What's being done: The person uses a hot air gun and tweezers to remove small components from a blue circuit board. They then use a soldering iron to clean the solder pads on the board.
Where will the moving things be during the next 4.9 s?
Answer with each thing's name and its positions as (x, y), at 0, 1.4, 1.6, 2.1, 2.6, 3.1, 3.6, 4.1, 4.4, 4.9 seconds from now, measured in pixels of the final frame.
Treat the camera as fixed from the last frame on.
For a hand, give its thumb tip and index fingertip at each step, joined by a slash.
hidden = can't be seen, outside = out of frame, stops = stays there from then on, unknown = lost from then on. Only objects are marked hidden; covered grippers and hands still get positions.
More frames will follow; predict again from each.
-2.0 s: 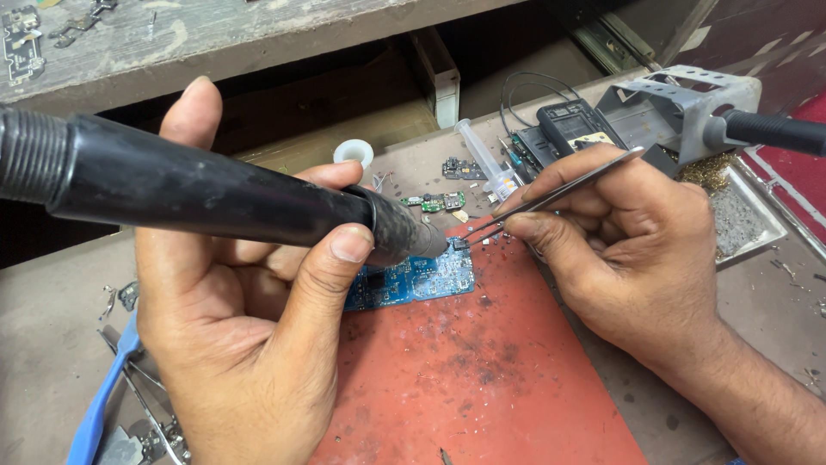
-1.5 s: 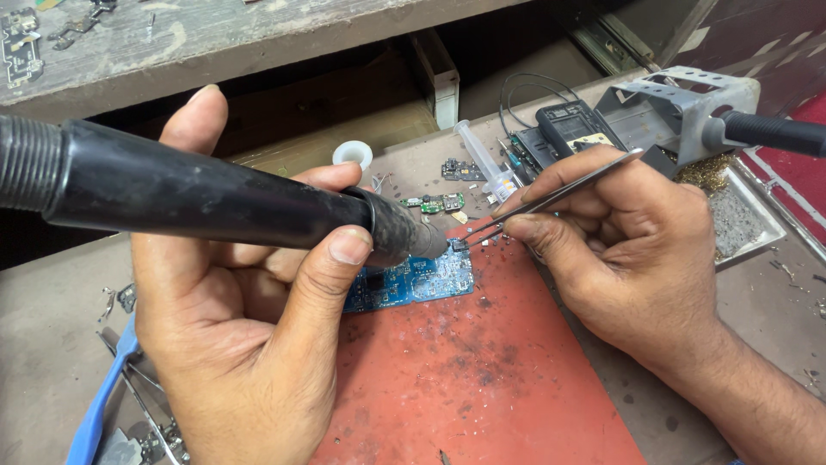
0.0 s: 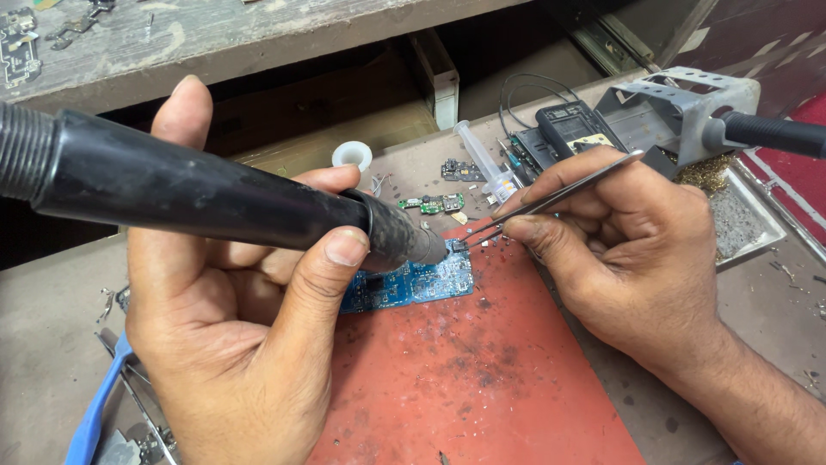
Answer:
left hand: (354, 227)/(183, 104) (355, 232)/(232, 141) (360, 226)/(235, 129) (354, 226)/(223, 126) (347, 213)/(202, 106) (350, 223)/(210, 116) (355, 217)/(211, 107) (351, 221)/(211, 111) (342, 229)/(197, 122) (348, 221)/(188, 104)

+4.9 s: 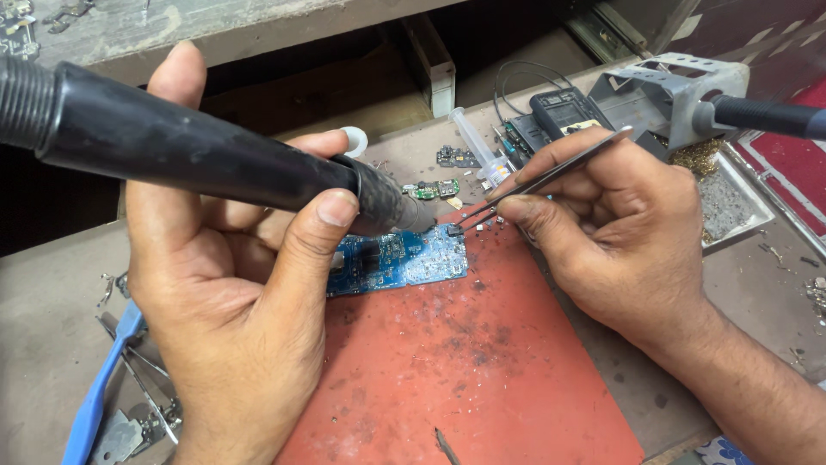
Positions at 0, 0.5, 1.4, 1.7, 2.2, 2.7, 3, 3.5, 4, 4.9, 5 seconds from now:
left hand: (339, 197)/(180, 81) (342, 201)/(178, 81) (344, 193)/(182, 66) (347, 197)/(186, 71) (351, 193)/(185, 63) (347, 201)/(193, 81) (347, 203)/(185, 76) (341, 199)/(185, 80) (339, 199)/(186, 76) (337, 197)/(181, 70) (347, 195)/(182, 59)

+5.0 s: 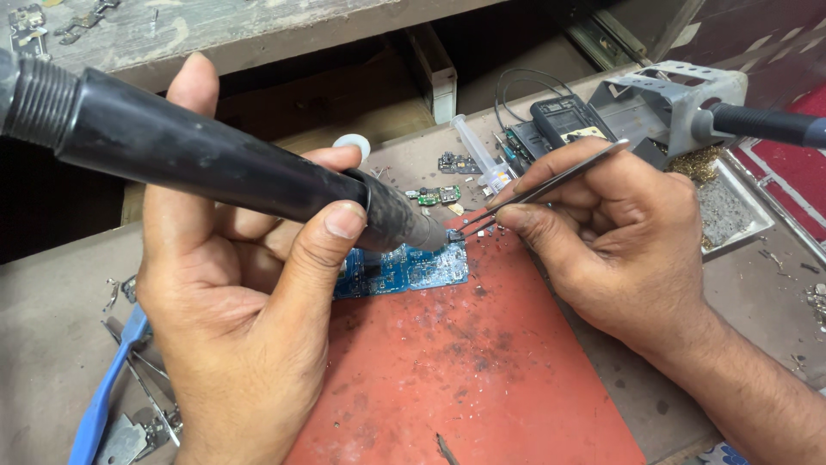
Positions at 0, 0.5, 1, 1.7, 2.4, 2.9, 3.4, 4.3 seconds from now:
left hand: (351, 201)/(192, 69) (344, 209)/(193, 90) (351, 196)/(191, 66) (346, 204)/(189, 80) (347, 200)/(187, 70) (344, 210)/(189, 86) (347, 195)/(187, 63) (350, 212)/(201, 91)

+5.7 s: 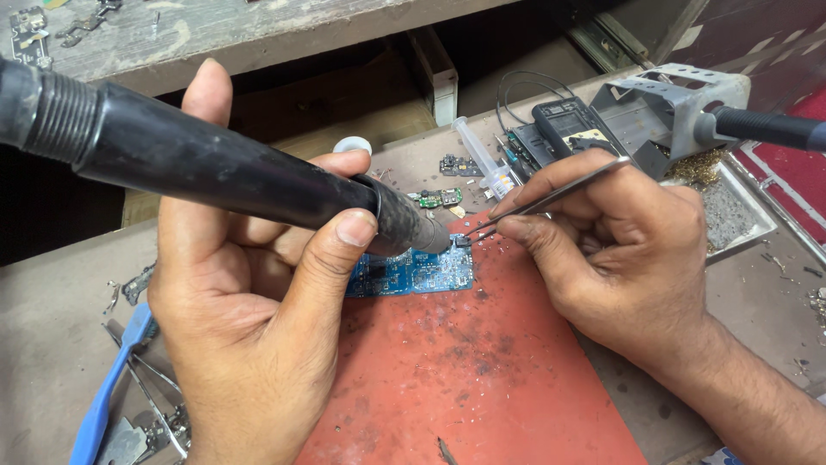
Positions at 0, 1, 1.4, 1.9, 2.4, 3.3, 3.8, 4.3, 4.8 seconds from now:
left hand: (360, 208)/(205, 78) (355, 216)/(210, 86) (357, 216)/(214, 90) (357, 214)/(213, 85) (362, 215)/(219, 89) (363, 215)/(211, 85) (353, 211)/(204, 88) (353, 217)/(203, 92) (356, 213)/(205, 84)
right hand: (515, 215)/(526, 207) (515, 214)/(528, 207) (517, 209)/(527, 198) (516, 212)/(526, 205) (515, 208)/(525, 201) (523, 208)/(530, 193) stops

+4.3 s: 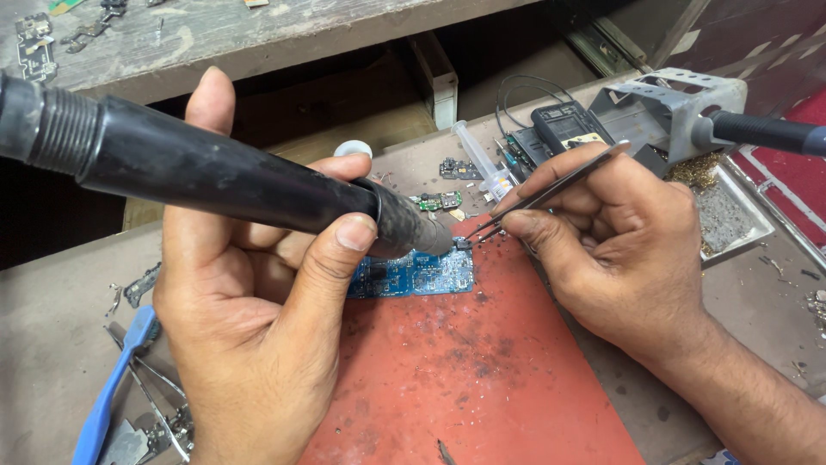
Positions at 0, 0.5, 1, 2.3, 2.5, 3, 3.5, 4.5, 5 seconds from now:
right hand: (521, 214)/(530, 190) (521, 220)/(529, 193) (514, 221)/(526, 196) (519, 213)/(524, 201) (518, 213)/(523, 197) (516, 213)/(524, 201) (517, 216)/(533, 185) (532, 211)/(537, 188) (526, 210)/(530, 207)

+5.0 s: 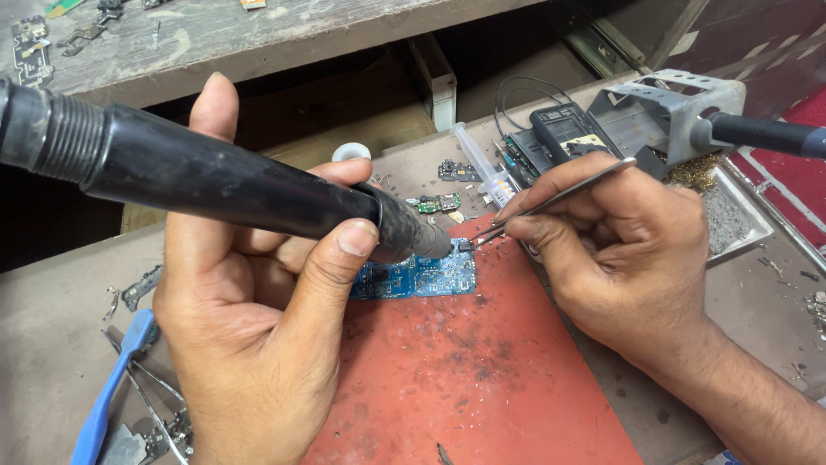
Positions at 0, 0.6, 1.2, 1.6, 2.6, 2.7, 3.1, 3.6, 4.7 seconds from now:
black hot air gun: (236, 186) (241, 165) (295, 116) (296, 101) (295, 91) stops
metal tweezers: (551, 203) (552, 207) (548, 224) (556, 227) (553, 232) (552, 232) (554, 231) (554, 226) (558, 214)
left hand: (361, 224)/(213, 100) (360, 209)/(214, 82) (363, 161)/(303, 74) (365, 136)/(322, 78) (359, 124)/(315, 52) (360, 125)/(315, 47) (359, 124)/(315, 52) (362, 126)/(324, 65) (367, 129)/(323, 62)
right hand: (526, 210)/(530, 207) (520, 216)/(529, 211) (517, 233)/(529, 229) (523, 237)/(532, 229) (521, 237)/(527, 233) (520, 238)/(526, 234) (522, 237)/(528, 233) (526, 235)/(530, 230) (536, 234)/(545, 206)

